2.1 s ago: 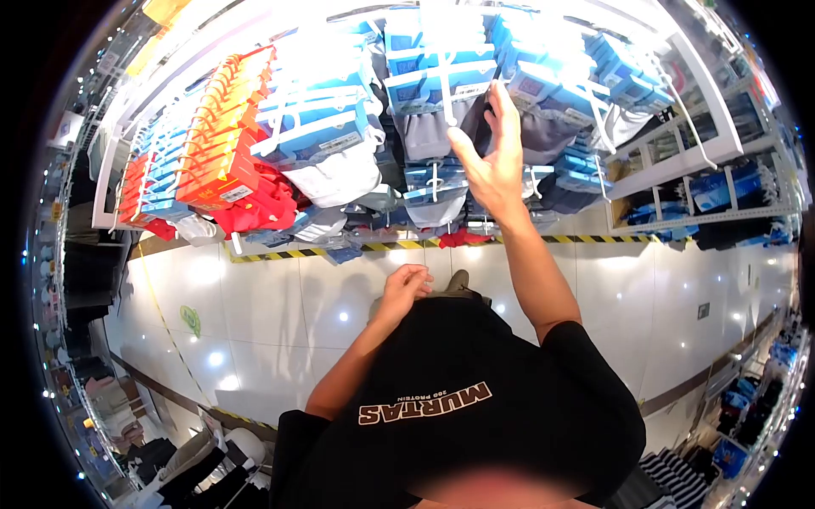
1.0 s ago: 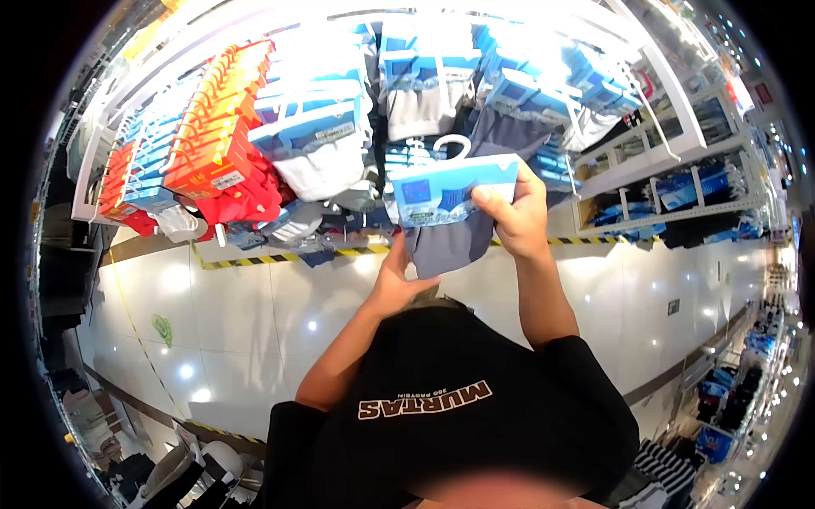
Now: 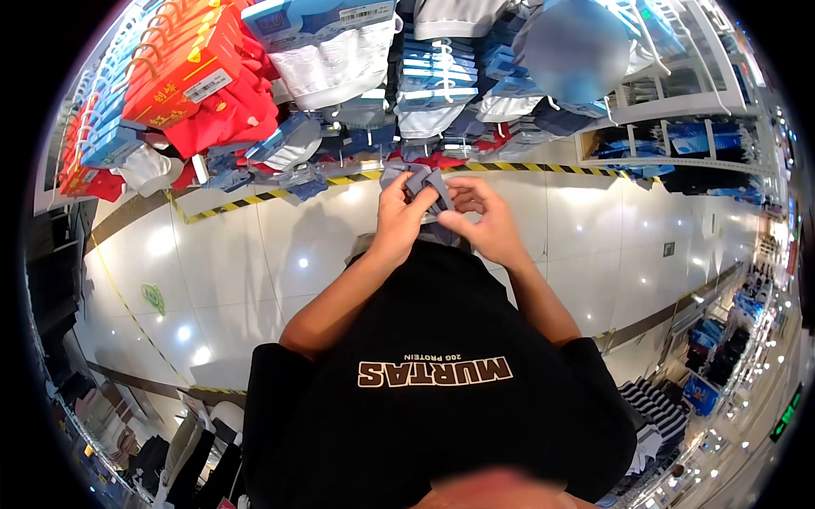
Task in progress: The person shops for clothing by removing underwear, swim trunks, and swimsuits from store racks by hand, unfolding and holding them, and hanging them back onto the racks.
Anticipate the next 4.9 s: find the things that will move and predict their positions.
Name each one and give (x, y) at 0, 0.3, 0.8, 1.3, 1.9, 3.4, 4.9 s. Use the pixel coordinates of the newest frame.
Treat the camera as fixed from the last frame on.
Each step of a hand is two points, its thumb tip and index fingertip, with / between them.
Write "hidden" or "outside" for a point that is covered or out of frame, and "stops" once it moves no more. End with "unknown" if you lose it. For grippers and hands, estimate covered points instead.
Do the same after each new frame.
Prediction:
gray underwear with blue card: (423, 193) (426, 203) (433, 191) (427, 198) (430, 200) (453, 158) (464, 31)
left hand: (434, 188)/(435, 178) (418, 195)/(419, 185) (418, 191)/(431, 191) (419, 196)/(426, 192) (402, 196)/(407, 190) (406, 190)/(410, 173) (419, 194)/(426, 192)
right hand: (445, 213)/(448, 185) (445, 186)/(438, 177) (435, 208)/(440, 176) (427, 204)/(430, 188) (443, 196)/(442, 184) (499, 124)/(510, 106) (604, 38)/(620, 37)

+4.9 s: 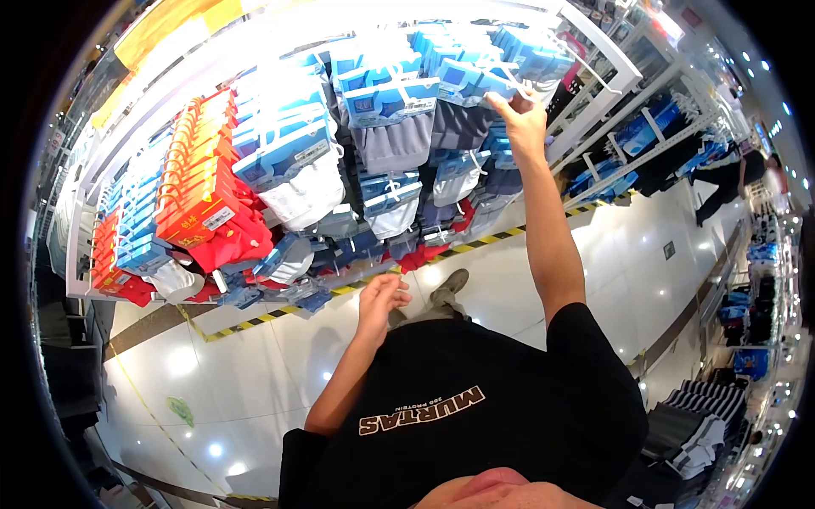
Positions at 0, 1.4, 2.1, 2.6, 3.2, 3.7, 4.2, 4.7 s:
dark gray underwear with blue card: (467, 108) (405, 293) (417, 284) (416, 280) (415, 280) (415, 283) (407, 281) (428, 275)
left hand: (394, 281)/(400, 278) (389, 270)/(398, 276) (391, 271)/(396, 267) (401, 281)/(406, 272) (385, 276)/(392, 273) (385, 275)/(393, 271) (390, 268)/(393, 262) (401, 275)/(405, 264)
right hand: (490, 98)/(507, 87) (416, 292)/(414, 268) (431, 251)/(420, 260) (412, 283)/(409, 271) (416, 277)/(413, 271) (416, 276)/(414, 271) (431, 268)/(428, 268) (455, 252)/(452, 252)

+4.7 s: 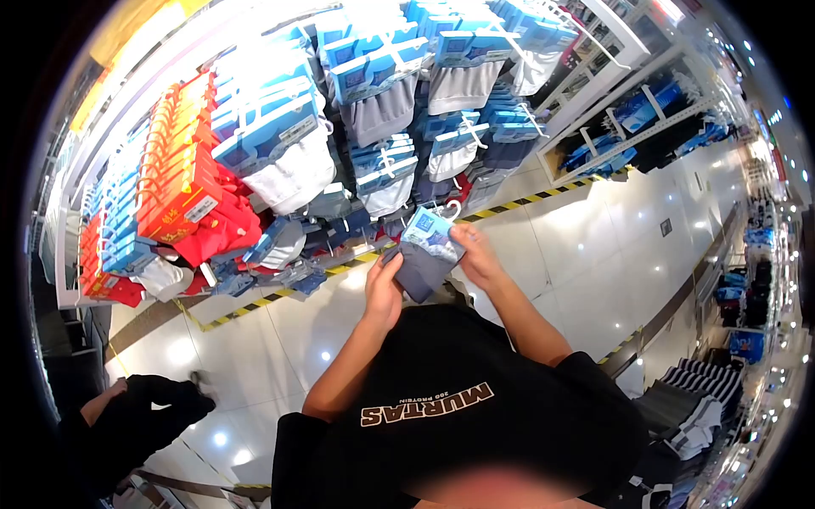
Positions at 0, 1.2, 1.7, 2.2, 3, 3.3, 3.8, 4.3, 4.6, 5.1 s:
dark gray underwear with blue card: (425, 255) (479, 93) stops
light gray underwear with blue card: (453, 151) (453, 151) (444, 155) (496, 180) (508, 219) (508, 223) (504, 221) (506, 223) (505, 219) (495, 222)
left hand: (398, 256)/(402, 244) (703, 287)/(714, 272) (688, 261)/(697, 269) (695, 255)/(700, 234) (514, 215)/(508, 211) (514, 210)/(511, 210) (505, 214)/(505, 214) (502, 221)/(504, 223) (488, 219)/(495, 220) (490, 211)/(487, 206)
right hand: (454, 230)/(451, 230) (483, 139)/(491, 119) (471, 151)/(470, 139) (513, 162)/(506, 156) (528, 196)/(524, 187) (522, 224)/(515, 209) (516, 210)/(507, 212) (515, 217)/(507, 212) (520, 214)/(512, 213) (516, 211)/(508, 206)

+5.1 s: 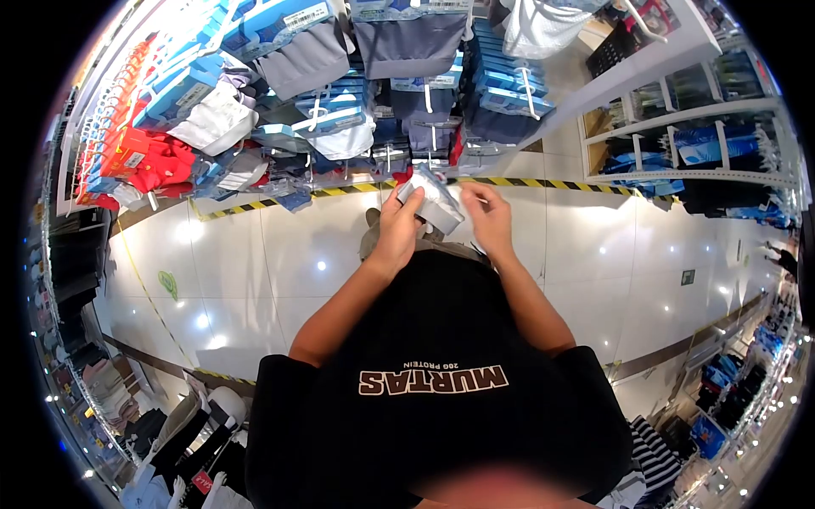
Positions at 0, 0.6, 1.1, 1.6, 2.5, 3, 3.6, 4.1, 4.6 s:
light gray underwear with blue card: (433, 201) (432, 168) (425, 116) stops
navy underwear with blue card: (504, 117) (504, 117) (504, 117) (512, 117) (497, 195) (437, 201) (445, 209) (442, 210) (435, 215)
left hand: (420, 189)/(424, 181) (404, 196)/(404, 186) (415, 209)/(420, 207) (422, 209)/(426, 209) (467, 213)/(474, 199) (441, 199)/(443, 194) (437, 204)/(444, 208) (419, 198)/(429, 195) (428, 200)/(437, 195)
right hand: (460, 197)/(460, 187) (465, 151)/(466, 147) (459, 118)/(470, 113) (518, 114)/(550, 103) (533, 171)/(515, 165) (444, 223)/(449, 198) (445, 213)/(451, 198) (461, 207)/(459, 192) (476, 203)/(470, 200)

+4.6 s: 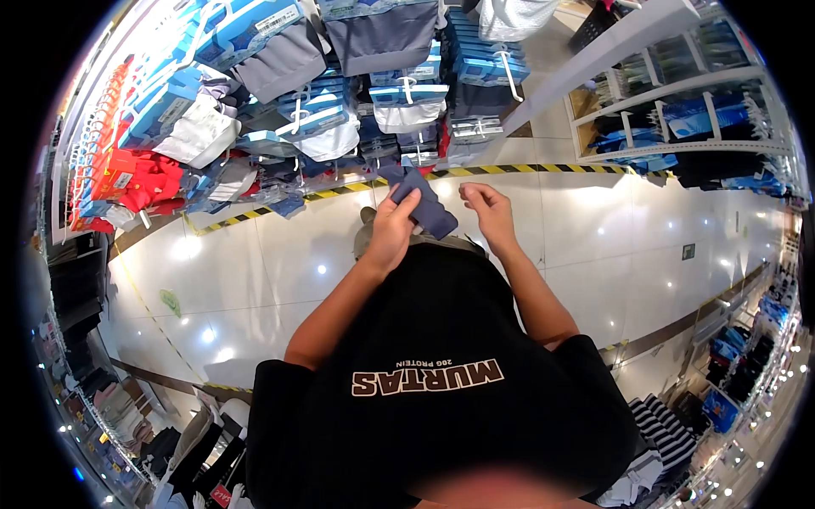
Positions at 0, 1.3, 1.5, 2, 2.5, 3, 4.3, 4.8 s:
navy underwear with blue card: (424, 205) (487, 111) (481, 99) (490, 105) stops
pale gray-white underwear with blue card: (516, 18) (516, 18) (516, 18) outside (574, 39) (497, 135) (441, 187) (441, 190)
left hand: (416, 191)/(425, 185) (424, 204)/(429, 204) (421, 204)/(426, 205) (422, 203)/(428, 205) (425, 204)/(430, 204) (470, 192)/(455, 150) (424, 181)/(427, 175) (414, 193)/(411, 187)
right hand: (466, 191)/(459, 188) (495, 93)/(508, 79) (502, 89)/(513, 70) outside (626, 27)/(619, 12) (557, 117)/(542, 102) (461, 182)/(453, 183) (454, 193)/(455, 177)

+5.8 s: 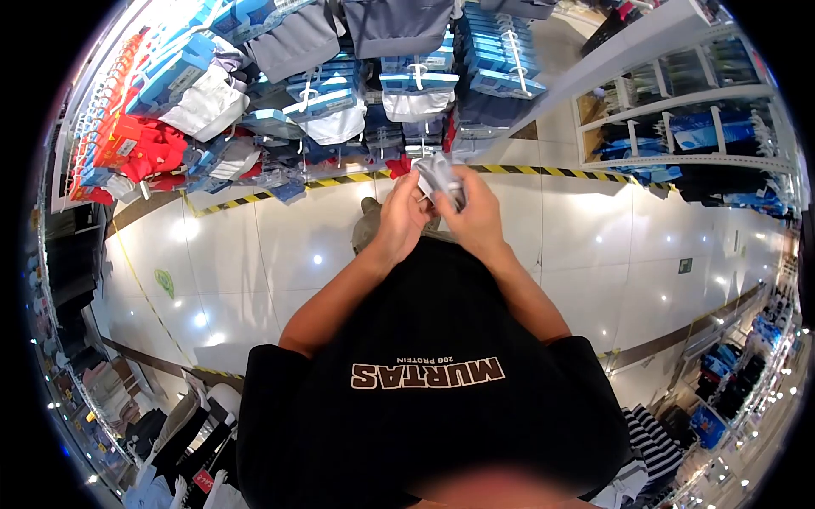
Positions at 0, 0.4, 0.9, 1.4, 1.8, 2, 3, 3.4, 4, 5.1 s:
pale gray-white underwear with blue card: (438, 179) (430, 179) (497, 143) (536, 33) (520, 8) (520, 8) hidden hidden hidden hidden
black swim trunks on white hanger: hidden hidden hidden hidden hidden hidden (757, 218) (760, 201) (771, 213) (753, 268)
left hand: (413, 174)/(430, 173) (423, 170)/(437, 161) (441, 160)/(446, 150) (444, 163)/(448, 165) (448, 179)/(448, 178) (436, 179)/(431, 181) (705, 208)/(702, 202) (779, 205)/(782, 193) (783, 208)/(784, 206) (724, 239)/(711, 240)
right hand: (441, 195)/(451, 172) (473, 181)/(467, 179) (548, 120)/(546, 110) outside (575, 58)/(586, 51) (572, 172)/(577, 167) (596, 290)/(592, 290) (607, 300)/(602, 303) (692, 259)/(689, 259) (759, 305)/(757, 289)

